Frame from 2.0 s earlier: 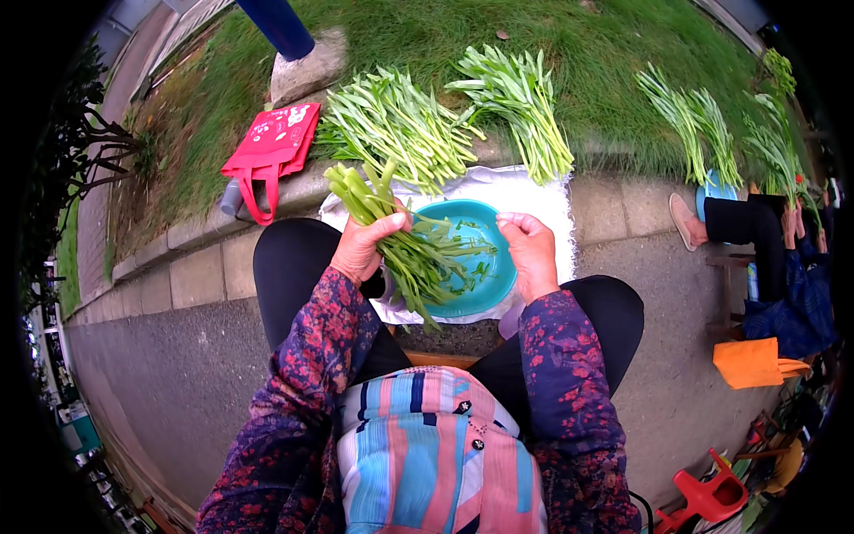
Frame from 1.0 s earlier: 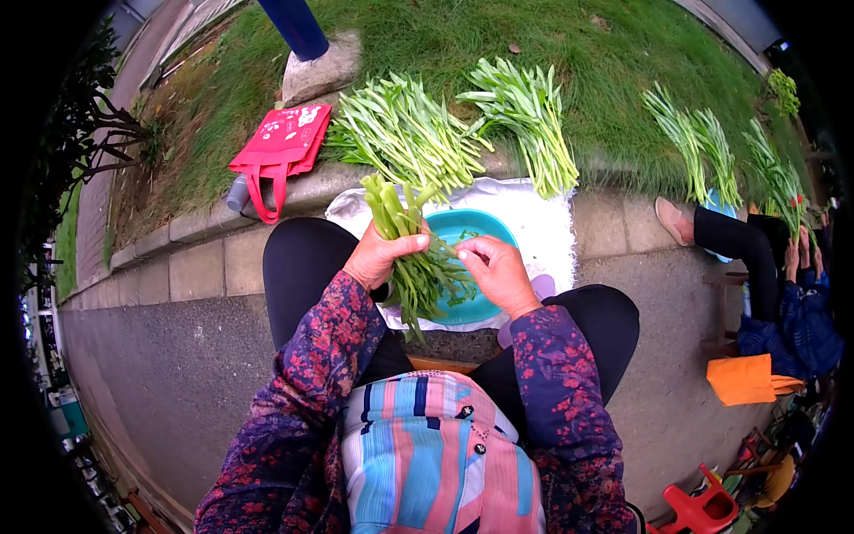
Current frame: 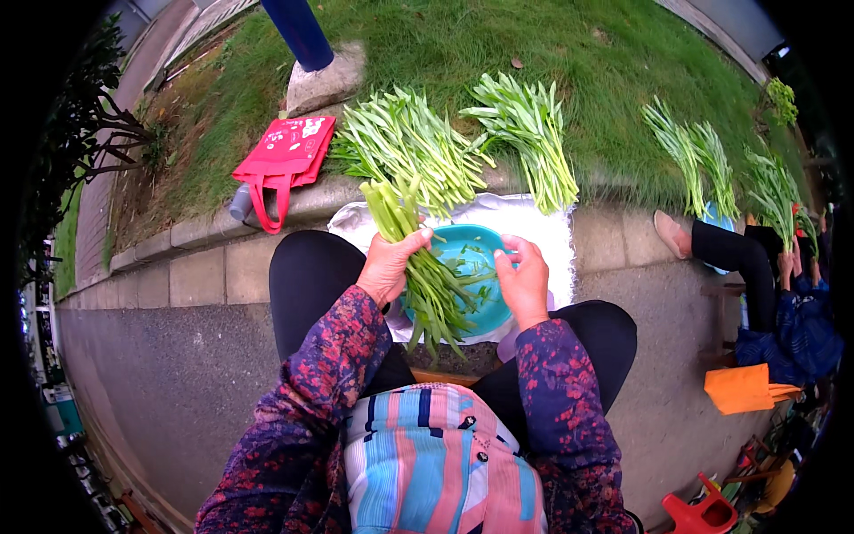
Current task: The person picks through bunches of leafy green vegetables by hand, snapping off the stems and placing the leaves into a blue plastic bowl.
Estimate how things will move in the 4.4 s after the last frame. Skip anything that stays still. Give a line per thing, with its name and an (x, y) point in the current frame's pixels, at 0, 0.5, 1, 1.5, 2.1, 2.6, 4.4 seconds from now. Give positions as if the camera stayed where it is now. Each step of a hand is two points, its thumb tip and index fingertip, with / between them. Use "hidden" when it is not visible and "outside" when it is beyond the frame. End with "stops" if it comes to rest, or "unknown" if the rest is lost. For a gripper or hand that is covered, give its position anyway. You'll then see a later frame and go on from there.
bunch of leafy green stalks: (419, 263) (449, 264) (493, 269) (530, 268) (518, 282) (518, 286) (500, 291)
left hand: (428, 233)/(424, 220) (489, 260)/(475, 243) (504, 312)/(519, 268) (436, 305)/(440, 280) (436, 298)/(436, 288) (461, 284)/(459, 281) (449, 252)/(453, 253)
right hand: (499, 253)/(507, 238) (462, 252)/(487, 232) (547, 237)/(545, 227) (630, 251)/(619, 233) (615, 259)/(600, 241) (585, 265)/(576, 244) (562, 262)/(546, 234)

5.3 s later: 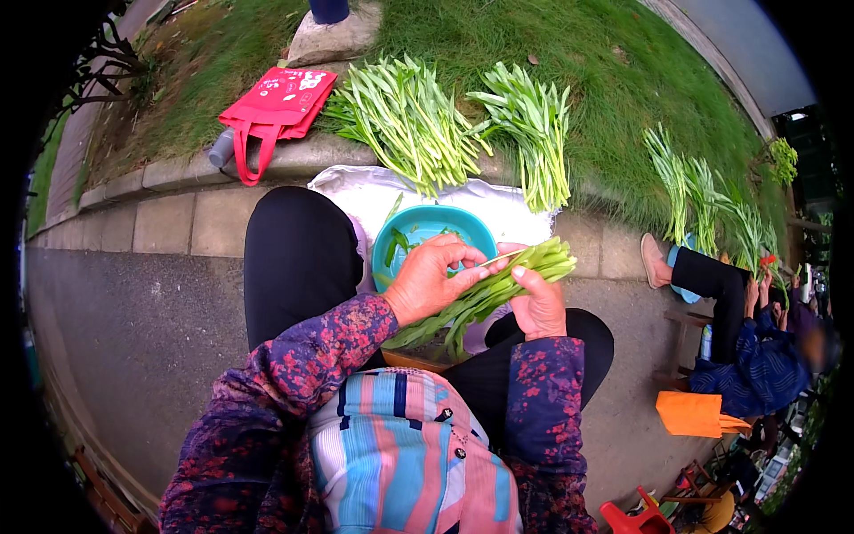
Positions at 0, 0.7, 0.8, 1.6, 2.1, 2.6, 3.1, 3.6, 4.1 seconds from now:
bunch of leafy green stalks: (483, 296) (486, 289) (487, 287) (530, 243) (499, 225) (493, 227) (511, 253) (469, 259) (432, 252)
left hand: (478, 273)/(479, 262) (464, 253)/(466, 257) (458, 248)/(461, 251) (450, 299)/(438, 266) (480, 237)/(482, 228) (482, 253)/(489, 238) (486, 322)/(482, 305) (482, 295)/(488, 231) (455, 243)/(456, 222)
right hand: (516, 269)/(506, 248) (512, 263)/(505, 239) (518, 261)/(508, 236) (613, 269)/(607, 265) (598, 266)/(587, 252) (600, 266)/(588, 252) (575, 250)/(564, 238) (525, 245)/(514, 235) (497, 245)/(502, 225)

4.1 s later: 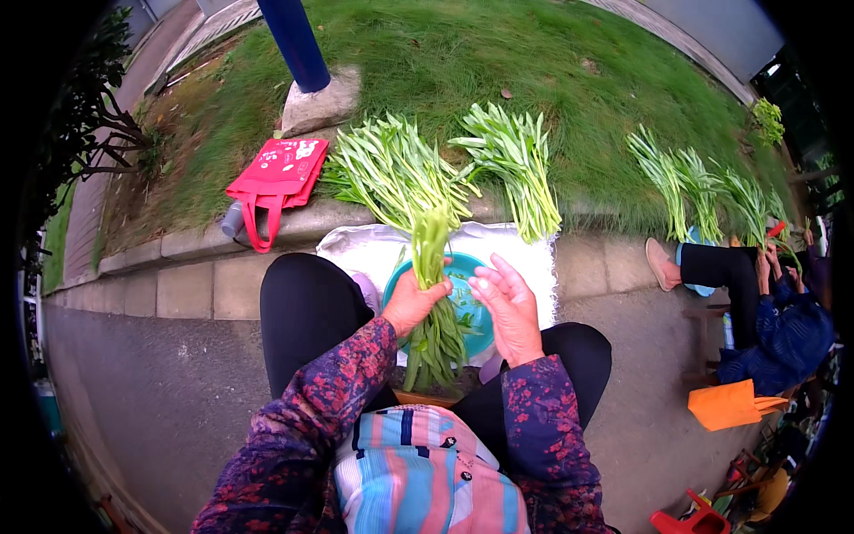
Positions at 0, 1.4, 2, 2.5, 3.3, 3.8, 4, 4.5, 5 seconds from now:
left hand: (449, 286)/(448, 266) (433, 284)/(436, 276) (455, 291)/(456, 271) (419, 258)/(432, 244) (370, 234)/(386, 224) (372, 237)/(386, 226) (371, 238)/(384, 225) (382, 243)/(385, 228) (383, 240)/(388, 241)
right hand: (482, 281)/(487, 262) (454, 292)/(464, 280) (435, 320)/(444, 286) (440, 326)/(442, 299) (522, 277)/(521, 268) (499, 289)/(501, 283) (493, 305)/(494, 302) (494, 310)/(496, 311) (518, 283)/(515, 290)

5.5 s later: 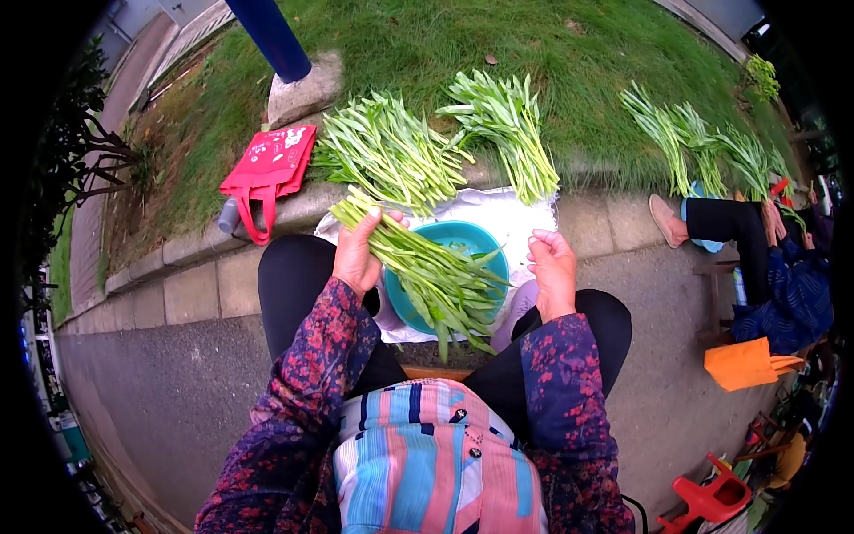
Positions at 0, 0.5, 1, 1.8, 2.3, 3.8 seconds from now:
bunch of leafy green stalks: (418, 263) (421, 275) (418, 275) (426, 284) (432, 283) (437, 286)
left hand: (376, 210)/(382, 208) (417, 236)/(422, 227) (424, 246)/(426, 230) (444, 265)/(444, 250) (444, 266)/(445, 247) (440, 263)/(442, 243)
right hand: (530, 236)/(530, 232) (458, 254)/(459, 247) (453, 254)/(454, 250) (447, 257)/(456, 250) (451, 254)/(461, 255) (455, 257)/(453, 249)

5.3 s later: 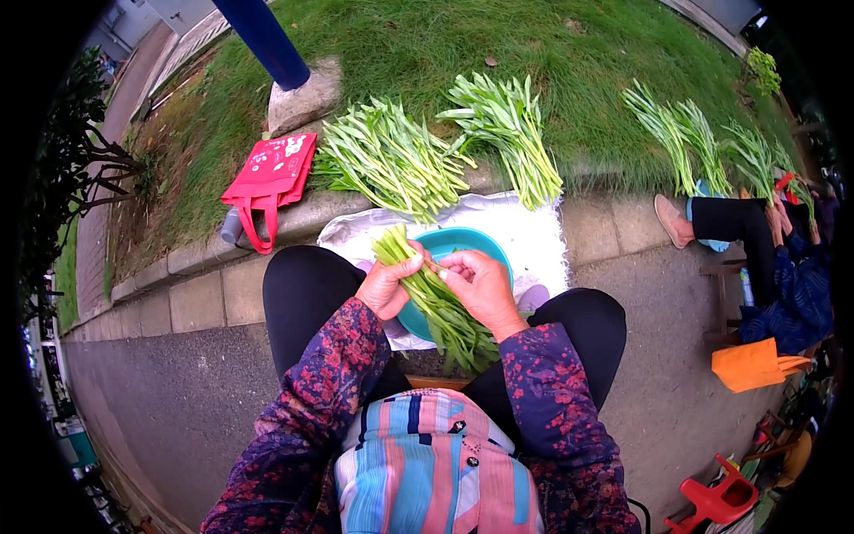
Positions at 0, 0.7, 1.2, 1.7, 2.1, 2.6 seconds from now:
bunch of leafy green stalks: (432, 294) (418, 276) (429, 274) (454, 270) (459, 275) (469, 257)
left hand: (418, 257)/(421, 253) (335, 216)/(358, 213) (445, 245)/(440, 244) (488, 254)/(471, 230) (477, 268)/(467, 250) (489, 239)/(486, 232)
right hand: (444, 274)/(446, 264) (508, 245)/(507, 239) (448, 289)/(464, 241) (445, 285)/(452, 261) (457, 272)/(453, 257) (466, 277)/(485, 240)

